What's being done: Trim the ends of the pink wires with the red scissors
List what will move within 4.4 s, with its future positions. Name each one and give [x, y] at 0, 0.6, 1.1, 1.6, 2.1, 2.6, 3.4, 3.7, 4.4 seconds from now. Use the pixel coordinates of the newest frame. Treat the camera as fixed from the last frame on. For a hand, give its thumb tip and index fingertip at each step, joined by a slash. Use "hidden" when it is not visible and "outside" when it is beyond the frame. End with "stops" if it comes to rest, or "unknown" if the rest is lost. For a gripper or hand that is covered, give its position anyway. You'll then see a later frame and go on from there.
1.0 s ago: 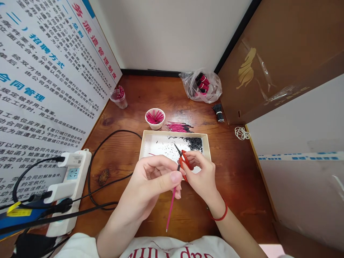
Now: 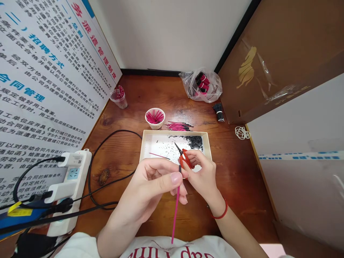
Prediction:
red-handled scissors: [183, 157] [183, 157] [183, 157] [183, 157] [182, 158] [181, 159] [180, 160] [181, 159] [191, 157]
pink wire with black tip: [177, 202] [176, 200] [175, 199] [176, 199] [158, 148] [158, 148] [158, 149] [159, 148] [165, 159]
left hand: [188, 175]/[184, 179] [188, 173]/[188, 177] [189, 175]/[185, 177] [191, 178]/[184, 178] [165, 146]/[168, 147] [163, 146]/[168, 147] [164, 147]/[168, 148] [164, 147]/[168, 148] [181, 160]/[176, 163]
right hand: [182, 158]/[182, 156] [182, 158]/[182, 156] [182, 159]/[182, 156] [183, 159]/[182, 156] [181, 159]/[180, 157] [181, 161]/[178, 158] [180, 161]/[178, 159] [180, 161]/[179, 159] [172, 157]/[188, 154]

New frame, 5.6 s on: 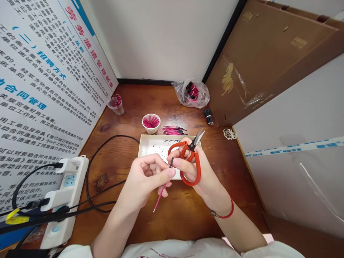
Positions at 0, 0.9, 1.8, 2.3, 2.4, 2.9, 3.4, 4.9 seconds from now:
red-handled scissors: [189, 153] [186, 152] [190, 161] [188, 158] [189, 158] [190, 158] [181, 155] [173, 159]
pink wire with black tip: [163, 186] [160, 185] [163, 204] [165, 202] [165, 202] [164, 195] [160, 155] [153, 151]
left hand: [179, 170]/[167, 177] [176, 167]/[161, 173] [179, 182]/[163, 187] [186, 183]/[167, 187] [186, 184]/[168, 187] [186, 182]/[168, 186] [170, 155]/[168, 151] [160, 149]/[162, 148]
right hand: [168, 162]/[179, 152] [167, 160]/[177, 152] [168, 169]/[175, 167] [173, 168]/[173, 173] [172, 168]/[173, 171] [173, 169]/[176, 167] [167, 154]/[181, 151] [174, 160]/[172, 158]

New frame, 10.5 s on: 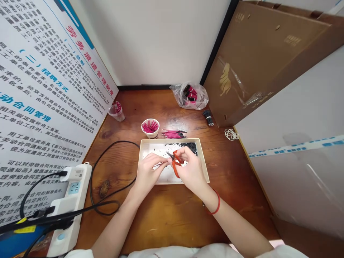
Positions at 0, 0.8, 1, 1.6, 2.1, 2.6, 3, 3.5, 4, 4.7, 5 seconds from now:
red-handled scissors: [176, 160] [188, 126] [195, 137] [183, 161] [180, 159] [177, 162] [174, 165] stops
pink wire with black tip: [161, 163] [176, 132] [176, 132] hidden hidden hidden hidden hidden hidden hidden hidden
pink wire with black tip: [162, 162] [164, 167] [166, 161] [160, 152] [152, 150] [152, 150] [154, 152] stops
left hand: [170, 160]/[170, 164] [160, 166]/[163, 169] [163, 161]/[165, 165] [162, 154]/[167, 151] [159, 153]/[160, 153] [158, 154]/[161, 153] stops
right hand: [169, 160]/[175, 159] [182, 129]/[189, 126] [183, 138]/[194, 136] [177, 162]/[184, 159] [180, 161]/[179, 156] [177, 165]/[176, 160] [175, 166]/[173, 164] stops

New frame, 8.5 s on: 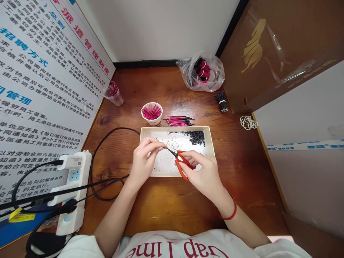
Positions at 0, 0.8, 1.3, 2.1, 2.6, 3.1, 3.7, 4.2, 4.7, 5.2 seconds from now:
red-handled scissors: [180, 159] [180, 159] [180, 159] [186, 151] [192, 150] [192, 151] [192, 150] [193, 151] [184, 164] [183, 166]
pink wire with black tip: [157, 149] [157, 149] [157, 149] [145, 147] [152, 146] [173, 222] [160, 241] [163, 226] [155, 154] [157, 153]
left hand: [161, 145]/[167, 148] [161, 145]/[167, 148] [161, 145]/[167, 149] [160, 143]/[153, 153] [165, 147]/[163, 144] [186, 190]/[188, 187] [186, 208]/[180, 201] [183, 192]/[186, 192] [161, 147]/[168, 145] [162, 148]/[170, 146]
right hand: [181, 161]/[178, 160] [180, 161]/[178, 160] [180, 162]/[178, 160] [187, 152]/[183, 149] [191, 152]/[189, 149] [191, 152]/[190, 147] [191, 151]/[190, 148] [192, 152]/[193, 148] [184, 165]/[182, 162] [184, 166]/[182, 165]

